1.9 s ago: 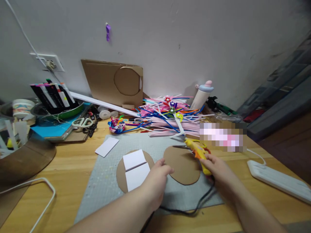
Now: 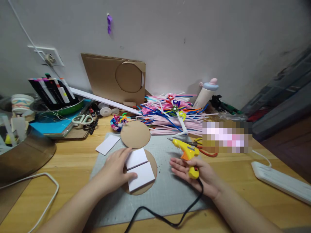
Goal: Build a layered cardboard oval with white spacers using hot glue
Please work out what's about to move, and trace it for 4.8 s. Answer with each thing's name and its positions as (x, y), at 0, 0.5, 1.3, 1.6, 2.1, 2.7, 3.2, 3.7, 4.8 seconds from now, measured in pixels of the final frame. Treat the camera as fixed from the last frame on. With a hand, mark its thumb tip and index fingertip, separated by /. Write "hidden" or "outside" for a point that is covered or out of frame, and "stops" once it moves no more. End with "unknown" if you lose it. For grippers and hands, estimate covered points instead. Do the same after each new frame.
cardboard oval with two white spacers: (138, 170) (149, 176) (159, 178) (159, 178) (158, 178) (156, 177) stops
plain cardboard oval: (136, 135) (136, 135) (148, 137) (135, 142) stops
yellow hot glue gun: (188, 152) (205, 143) (191, 150) (189, 152) (194, 157) (182, 152) (169, 162) (165, 159) (167, 168)
left hand: (134, 171)/(132, 148) (145, 205)/(149, 160) (140, 147)/(139, 139) (129, 155)/(127, 146) (146, 206)/(144, 166) (146, 204)/(140, 160) (140, 191)/(143, 163) stops
right hand: (185, 165)/(177, 159) (192, 153)/(190, 143) (188, 165)/(181, 155) (186, 166)/(179, 157) (184, 167)/(181, 158) (177, 156)/(174, 161) (165, 168)/(165, 170) (161, 162)/(160, 164) (162, 173)/(162, 174)

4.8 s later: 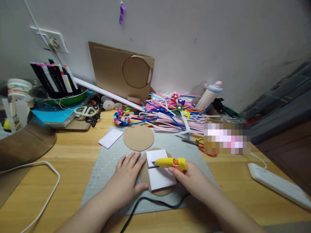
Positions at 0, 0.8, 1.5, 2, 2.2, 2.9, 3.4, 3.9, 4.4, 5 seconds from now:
yellow hot glue gun: (172, 164) (177, 158) (178, 155) (182, 161) (181, 163) (179, 156) (183, 165) (182, 153) (186, 164) (186, 153)
right hand: (168, 168)/(167, 169) (173, 161)/(171, 163) (175, 159)/(174, 162) (177, 163)/(176, 165) (176, 167)/(175, 170) (175, 158)/(174, 162) (178, 167)/(179, 172) (177, 156)/(177, 158) (182, 166)/(181, 169) (182, 156)/(180, 157)

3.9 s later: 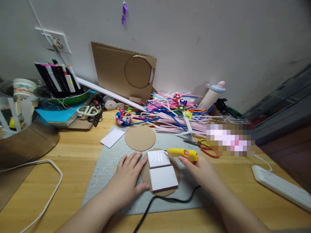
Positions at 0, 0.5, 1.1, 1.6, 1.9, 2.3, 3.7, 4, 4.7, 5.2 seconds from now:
yellow hot glue gun: (183, 154) (188, 164) (187, 154) (192, 162) (190, 166) (193, 170) (184, 188) (184, 176) (191, 184) (184, 184)
right hand: (179, 156)/(178, 159) (184, 167)/(183, 170) (184, 156)/(182, 157) (186, 164)/(185, 167) (185, 169)/(183, 171) (186, 176)/(184, 177) (179, 193)/(186, 200) (179, 179)/(181, 183) (183, 189)/(187, 193) (181, 190)/(185, 193)

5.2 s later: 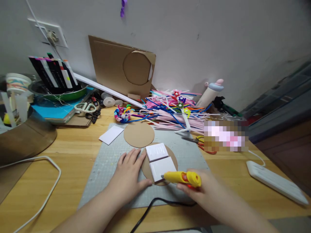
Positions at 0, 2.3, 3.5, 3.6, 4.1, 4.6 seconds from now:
yellow hot glue gun: (182, 179) (186, 152) (178, 150) (179, 149) (175, 153) (177, 156)
long translucent glue stick: hidden (105, 167) (198, 208) (198, 208) (207, 216) (224, 210)
left hand: (148, 181)/(146, 152) (105, 177)/(113, 168) outside/(207, 224) outside/(211, 226) (205, 208)/(215, 201) (234, 212)/(230, 202)
right hand: (179, 184)/(183, 187) (182, 160)/(181, 157) (182, 160)/(178, 155) (183, 159)/(179, 154) (180, 163)/(174, 157) (179, 166)/(177, 163)

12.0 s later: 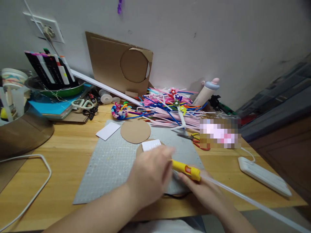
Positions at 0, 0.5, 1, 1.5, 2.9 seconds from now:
yellow hot glue gun: (185, 170) (183, 162) (188, 169) (185, 163) (185, 159)
long translucent glue stick: (253, 203) (250, 183) (249, 198) (248, 185) (246, 171)
left hand: (169, 165)/(174, 152) (147, 181)/(143, 163) stops
right hand: (178, 171)/(178, 172) (178, 162)/(177, 164) (181, 171)/(182, 173) (178, 164)/(180, 168) (180, 159)/(183, 170)

